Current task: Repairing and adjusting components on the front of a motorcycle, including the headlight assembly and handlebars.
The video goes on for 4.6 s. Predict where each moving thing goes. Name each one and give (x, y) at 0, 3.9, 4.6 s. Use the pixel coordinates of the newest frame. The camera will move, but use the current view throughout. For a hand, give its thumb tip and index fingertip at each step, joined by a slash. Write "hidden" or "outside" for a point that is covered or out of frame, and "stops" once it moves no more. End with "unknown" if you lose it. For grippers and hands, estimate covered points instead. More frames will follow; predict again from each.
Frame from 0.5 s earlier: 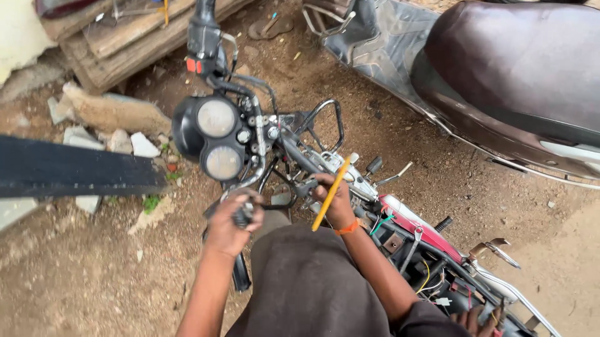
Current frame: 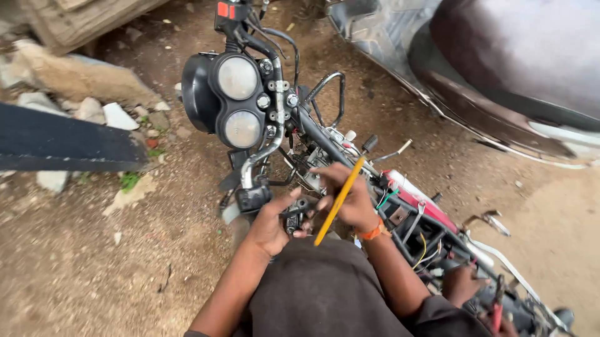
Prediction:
yellow T-handle socket wrench: (339, 200) (101, 159) (150, 149)
left hand: (291, 190)/(307, 204) (158, 2)/(160, 1) (181, 49)/(186, 49)
right hand: (312, 207)/(311, 178) (100, 145)/(104, 153) (158, 137)/(162, 143)

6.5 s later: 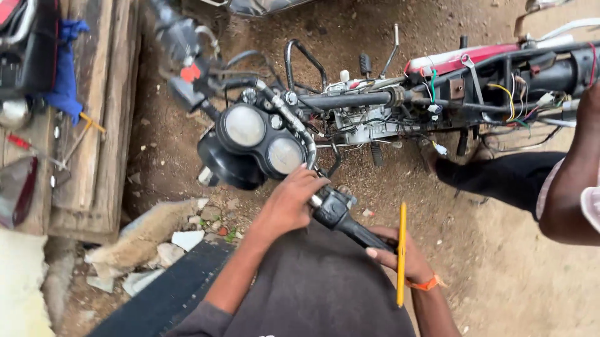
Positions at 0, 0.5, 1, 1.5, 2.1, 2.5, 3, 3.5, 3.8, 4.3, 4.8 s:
yellow T-handle socket wrench: (401, 254) (451, 237) (439, 229) (434, 208) (446, 177) (454, 170) (442, 171) (459, 174) (463, 193) (481, 179) (465, 136)
motorcycle handlebar with gauges and headlight: (287, 114) (277, 111) (275, 108) (272, 104) (283, 116) (296, 138) (306, 165) (312, 160) (315, 152) (299, 146) (288, 149)
left hand: (306, 208)/(325, 179) (323, 214)/(317, 177) (337, 210)/(306, 171) (326, 189)/(318, 166) (222, 160)/(222, 160) (201, 62)/(211, 76) (247, 66)/(221, 47) (234, 91)/(207, 66) (212, 93)/(201, 70) (212, 93)/(203, 78) (200, 85)/(194, 74)
right hand: (369, 255)/(364, 236) (415, 233)/(390, 222) (413, 228)/(396, 226) (412, 208)/(388, 204) (422, 167)/(409, 164) (437, 152)/(423, 158) (436, 157)/(425, 163) (453, 164)/(440, 164) (451, 180)/(437, 184) (467, 163)/(449, 169) (442, 131)/(444, 147)

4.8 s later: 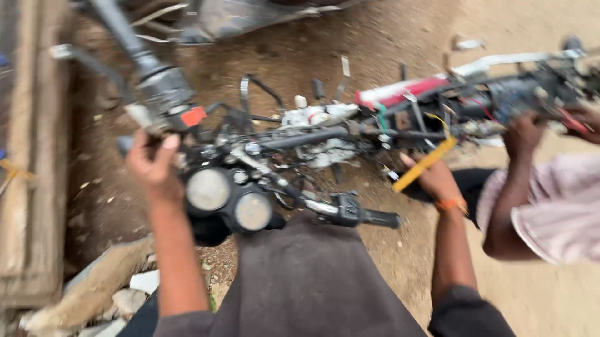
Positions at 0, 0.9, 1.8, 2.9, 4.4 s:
yellow T-handle socket wrench: (425, 165) (419, 79) (411, 82) (383, 112) (383, 112)
motorcycle handlebar with gauges and headlight: (258, 168) (256, 144) (264, 148) (226, 207) (195, 132)
left hand: (172, 139)/(164, 126) (153, 118)/(160, 102) (158, 110)/(165, 98) (198, 146)/(209, 144) (149, 148)/(168, 130)
right hand: (404, 158)/(407, 171) (415, 92)/(419, 86) (416, 112)/(427, 100) (237, 256)/(241, 243) (209, 111)/(234, 117)

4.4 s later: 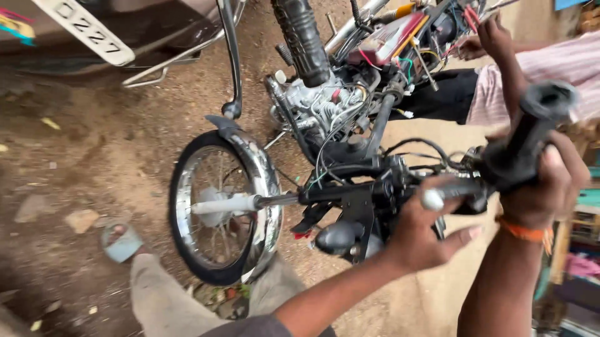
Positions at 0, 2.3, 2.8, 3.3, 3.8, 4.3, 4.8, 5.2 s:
motorcycle handlebar with gauges and headlight: (412, 178) hidden hidden hidden (407, 204) (369, 131) (396, 85) (419, 74)
small silver spanner: hidden hidden outside outside (286, 188) hidden hidden hidden
left hand: (477, 232)/(467, 198) outside outside outside (287, 201)/(292, 188) (373, 185)/(373, 188) (390, 149)/(378, 156) (402, 118)/(407, 101)

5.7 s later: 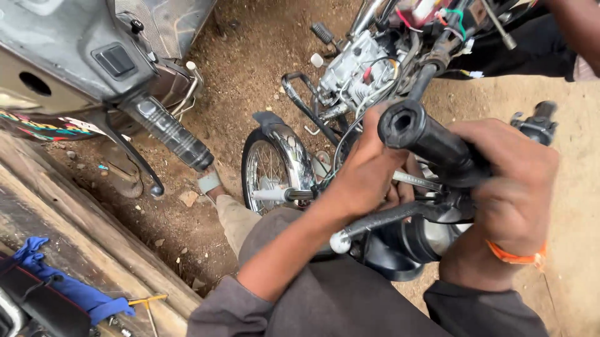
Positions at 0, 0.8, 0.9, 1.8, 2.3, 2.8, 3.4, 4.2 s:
motorcycle handlebar with gauges and headlight: (455, 178) (461, 208) (458, 207) (445, 183) (434, 183) (413, 172) (414, 174) (420, 170)
small silver spanner: (412, 180) (406, 202) (387, 201) (309, 183) (306, 98) (307, 150) (307, 199) (379, 233)
left hand: (407, 136)/(401, 107) (401, 180)/(432, 144) (403, 175)/(428, 150) (248, 158)/(342, 146) (318, 56)/(326, 71) (271, 67)/(277, 81) (300, 187)/(328, 198) (376, 248)/(385, 239)
right hand: (497, 185)/(460, 132) (447, 172)/(460, 139) (440, 175)/(456, 139) (418, 116)/(438, 70) (365, 116)/(356, 92) (393, 164)/(403, 103) (395, 162)/(415, 104) (387, 241)/(372, 226)

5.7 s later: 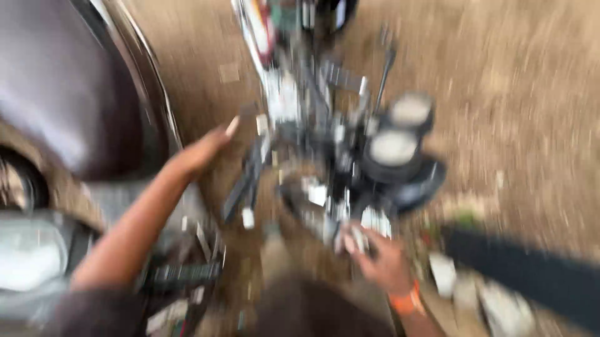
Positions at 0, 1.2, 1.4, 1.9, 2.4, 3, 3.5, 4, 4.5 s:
motorcycle handlebar with gauges and headlight: (352, 131) (293, 119) (297, 111) (296, 107) (298, 107) (294, 103) (299, 109) (303, 110) (306, 111)
small silver spanner: hidden (221, 153) (224, 153) (238, 162) (248, 152) (238, 159) (229, 151) hidden hidden
left hand: (236, 128)/(244, 137) (216, 132)/(229, 146) (216, 129)/(229, 142) (215, 130)/(229, 143) (218, 130)/(231, 144) (216, 130)/(229, 144) (219, 138)/(230, 152) stops
right hand: (347, 248)/(345, 232) (219, 171)/(216, 159) (221, 166)/(221, 157) (235, 163)/(232, 156) (253, 156)/(248, 159) (236, 157)/(237, 152) (224, 159)/(228, 156) (229, 164)/(236, 153) (229, 167)/(239, 151)

